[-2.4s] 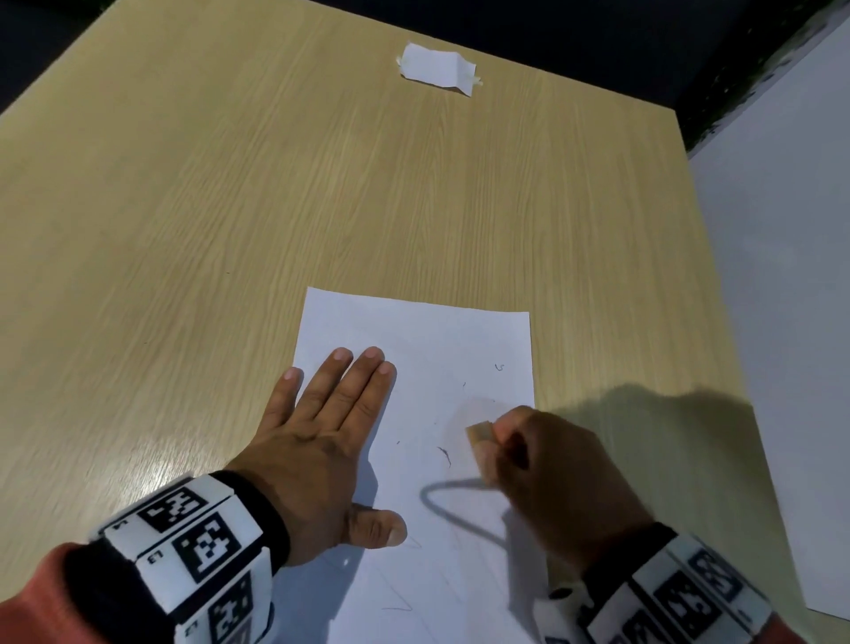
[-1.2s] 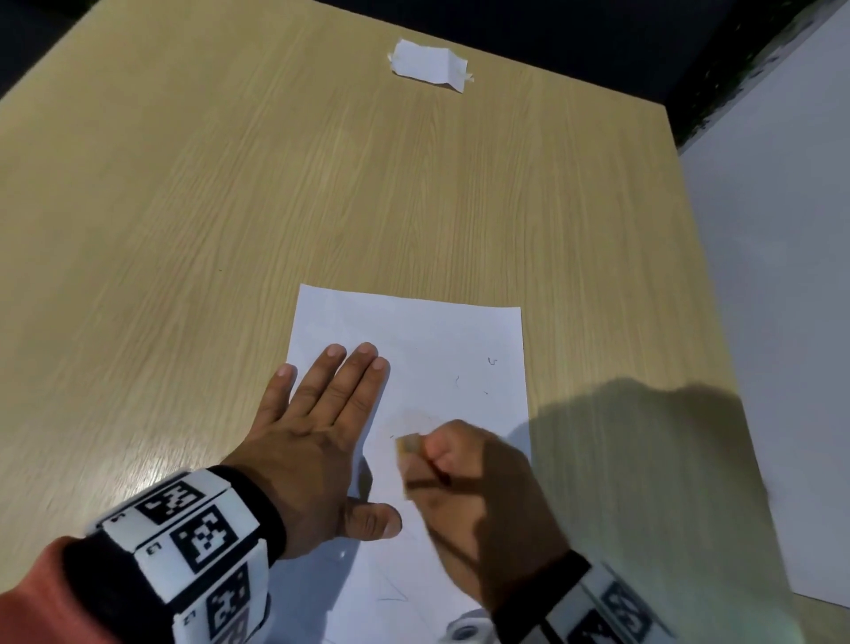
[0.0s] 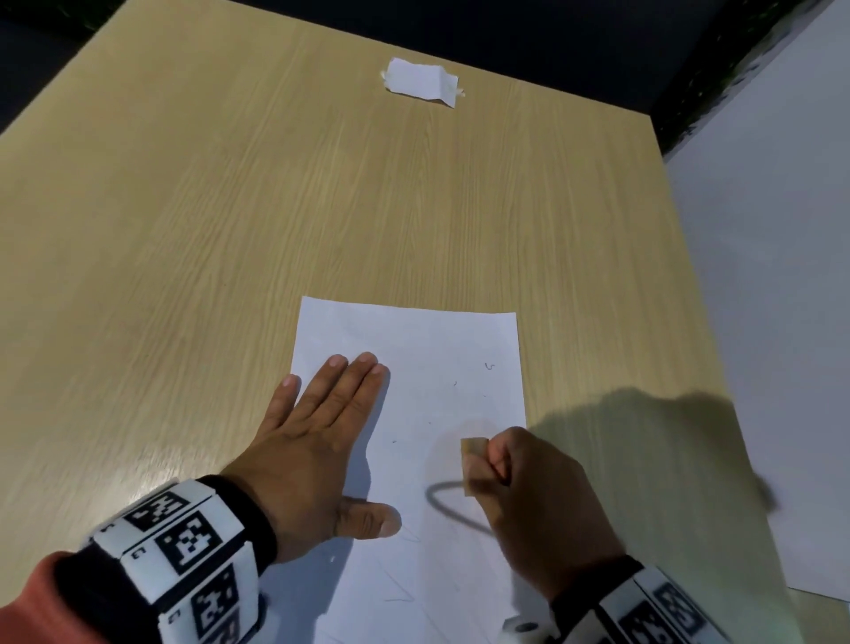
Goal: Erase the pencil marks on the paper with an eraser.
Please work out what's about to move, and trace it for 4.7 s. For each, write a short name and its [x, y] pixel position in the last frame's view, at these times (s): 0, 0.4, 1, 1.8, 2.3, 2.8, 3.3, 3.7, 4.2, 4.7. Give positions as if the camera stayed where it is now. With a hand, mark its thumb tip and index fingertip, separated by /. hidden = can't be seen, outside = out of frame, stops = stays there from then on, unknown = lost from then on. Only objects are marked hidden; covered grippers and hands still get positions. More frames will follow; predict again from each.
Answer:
small tan eraser: [474, 454] [461, 456] [389, 481] [380, 469] [305, 465] [301, 456] [410, 487] [380, 481] [416, 478] [356, 513]
left hand: [409, 517]/[370, 355] [324, 556]/[292, 376] [322, 569]/[294, 385] [322, 572]/[295, 385] [321, 568]/[293, 385] [323, 568]/[294, 385] [325, 557]/[288, 376] [379, 593]/[328, 397] [378, 595]/[329, 401] [376, 580]/[327, 401]
right hand: [468, 437]/[498, 480] [451, 436]/[467, 468] [372, 474]/[406, 509] [366, 451]/[405, 506] [302, 451]/[337, 491] [296, 443]/[331, 479] [398, 482]/[433, 519] [374, 467]/[411, 517] [402, 464]/[437, 512] [360, 512]/[377, 551]

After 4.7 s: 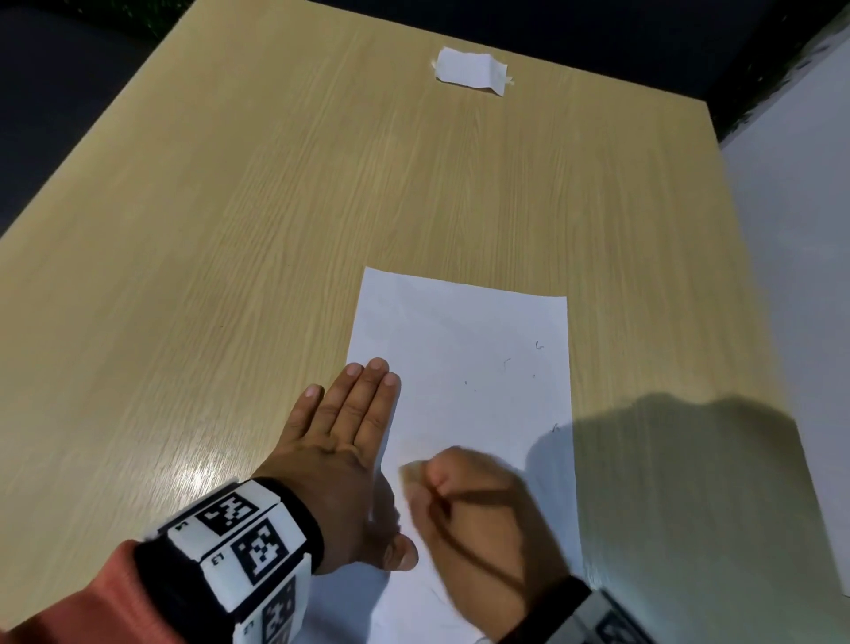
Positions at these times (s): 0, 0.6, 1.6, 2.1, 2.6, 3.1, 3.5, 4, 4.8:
small tan eraser: [413, 478] [484, 466] [529, 400] [515, 395] [466, 466] [473, 512] [479, 505] [515, 479] [538, 437]
white paper sheet with pencil marks: [453, 442] [453, 442] [453, 442] [453, 442] [453, 442] [453, 442] [453, 442] [421, 440] [404, 441]
left hand: [431, 540]/[384, 374] [431, 556]/[386, 376] [443, 550]/[390, 363] [435, 547]/[377, 395] [432, 543]/[372, 400] [433, 548]/[369, 404] [433, 549]/[367, 404] [369, 515]/[368, 357] [458, 601]/[396, 452]
right hand: [416, 477]/[434, 513] [473, 456]/[508, 497] [524, 380]/[547, 417] [509, 384]/[537, 421] [460, 460]/[492, 494] [472, 514]/[509, 544] [479, 505]/[515, 538] [506, 469]/[545, 515] [530, 416]/[556, 453]

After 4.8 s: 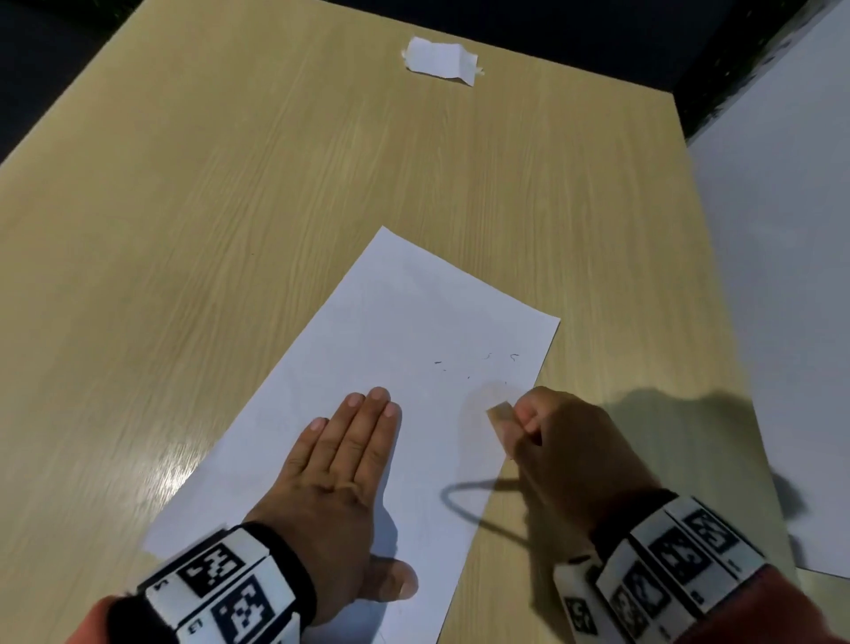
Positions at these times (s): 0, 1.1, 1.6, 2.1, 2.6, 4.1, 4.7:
small tan eraser: [502, 420] [437, 398] [481, 347] [482, 414] [399, 431] [437, 378] [515, 331]
white paper sheet with pencil marks: [373, 428] [373, 428] [373, 428] [433, 411] [442, 426] [434, 450] [434, 450]
left hand: [423, 582]/[365, 440] [416, 585]/[379, 432] [419, 580]/[382, 428] [369, 518]/[337, 412] [400, 514]/[323, 412] [369, 551]/[320, 413] [374, 556]/[318, 418]
right hand: [494, 398]/[520, 435] [429, 387]/[462, 407] [472, 330]/[500, 357] [476, 403]/[502, 432] [398, 431]/[418, 436] [433, 365]/[460, 377] [512, 315]/[541, 347]

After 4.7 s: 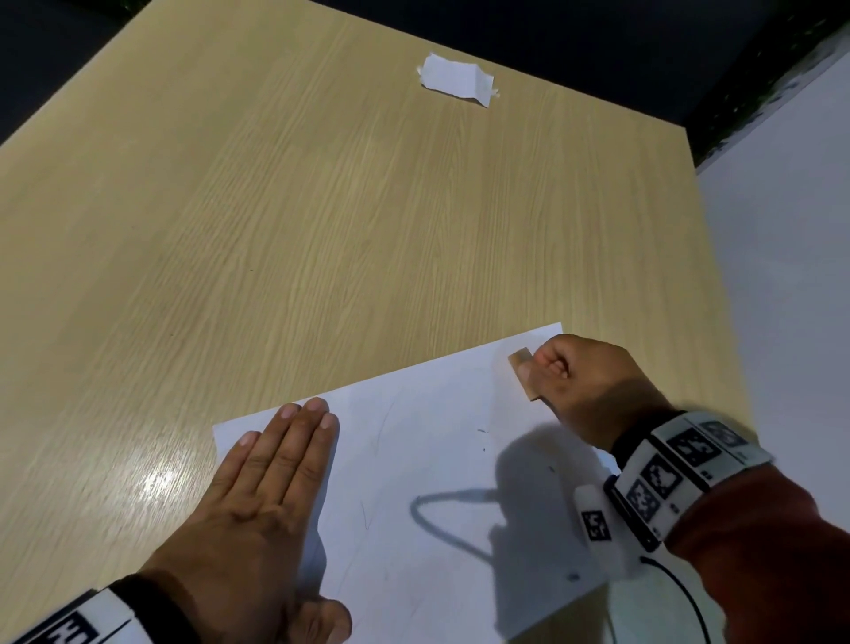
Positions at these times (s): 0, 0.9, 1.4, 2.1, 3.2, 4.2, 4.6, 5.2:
small tan eraser: [523, 368] [354, 451] [421, 392] [371, 437] [424, 417] [349, 524] [328, 527] [472, 465]
left hand: [364, 612]/[310, 448] [359, 615]/[312, 446] [318, 606]/[315, 441] [323, 606]/[315, 441] [356, 626]/[315, 446] [358, 616]/[308, 439] [354, 621]/[312, 440] [362, 617]/[306, 446]
right hand: [522, 351]/[550, 387] [344, 434]/[379, 448] [413, 375]/[447, 405] [362, 424]/[397, 440] [412, 404]/[447, 433] [344, 499]/[377, 523] [320, 502]/[350, 518] [461, 451]/[489, 492]

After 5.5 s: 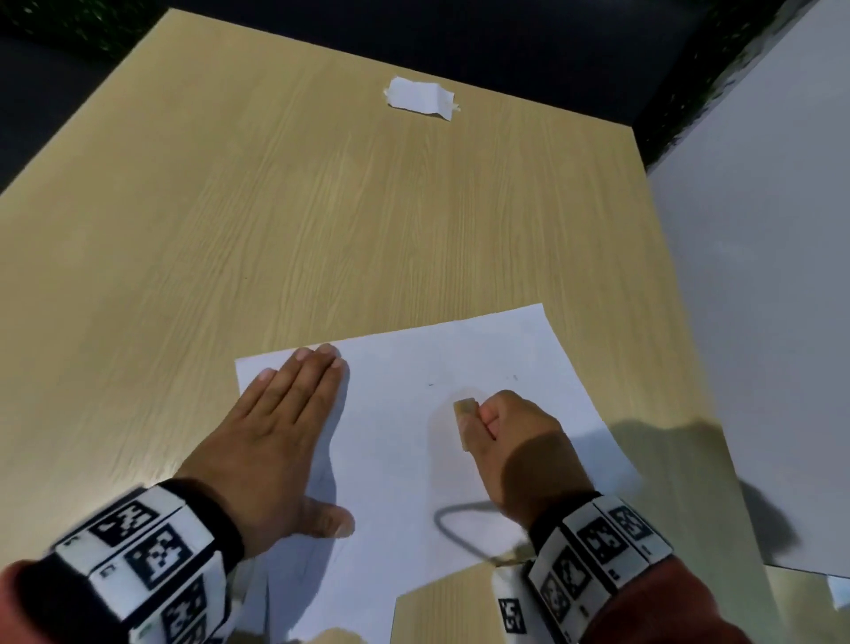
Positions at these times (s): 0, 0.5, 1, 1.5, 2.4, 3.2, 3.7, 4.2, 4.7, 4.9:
small tan eraser: [466, 416] [465, 406] [458, 429] [395, 457] [353, 525] [418, 428] [340, 451] [433, 397] [327, 428] [376, 396]
white paper sheet with pencil marks: [425, 440] [434, 423] [435, 416] stops
left hand: [362, 518]/[321, 385] [354, 559]/[308, 402] [358, 561]/[301, 419] [360, 569]/[305, 387] [357, 571]/[305, 392] [366, 574]/[306, 388] [360, 576]/[310, 396] [335, 511]/[286, 362] [332, 526]/[284, 369] [332, 524]/[287, 371]
right hand: [465, 397]/[483, 432] [460, 389]/[471, 423] [451, 413]/[476, 446] [382, 454]/[417, 486] [357, 523]/[393, 547] [408, 426]/[434, 448] [334, 441]/[369, 459] [431, 381]/[459, 409] [321, 409]/[352, 427] [365, 386]/[394, 408]

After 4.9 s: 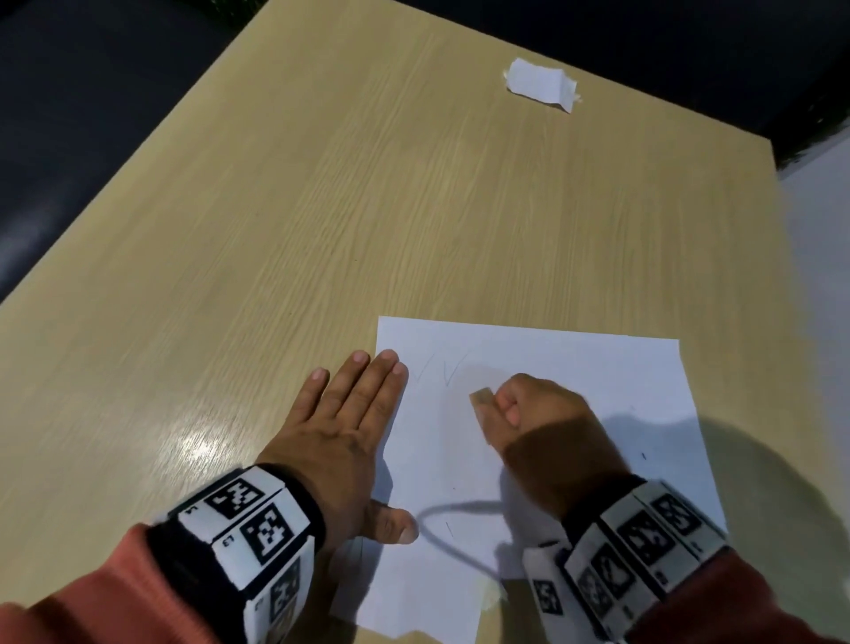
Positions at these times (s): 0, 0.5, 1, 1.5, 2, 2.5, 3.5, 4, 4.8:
small tan eraser: [483, 405] [447, 421] [411, 444] [408, 444] [452, 408] [455, 437] [529, 386] [465, 410] [474, 399]
white paper sheet with pencil marks: [534, 430] [534, 430] [534, 430] [534, 430] [543, 418] [552, 497] [529, 510] stops
left hand: [428, 527]/[398, 365] [429, 529]/[398, 364] [428, 530]/[398, 365] [427, 531]/[400, 366] [431, 533]/[401, 366] [490, 500]/[456, 355] [468, 500]/[431, 396] [472, 499]/[434, 392] [476, 493]/[435, 391]
right hand: [474, 393]/[500, 420] [442, 409]/[471, 442] [405, 436]/[437, 462] [402, 441]/[440, 467] [448, 394]/[480, 419] [448, 445]/[472, 459] [523, 370]/[552, 409] [462, 404]/[491, 437] [475, 389]/[510, 426]

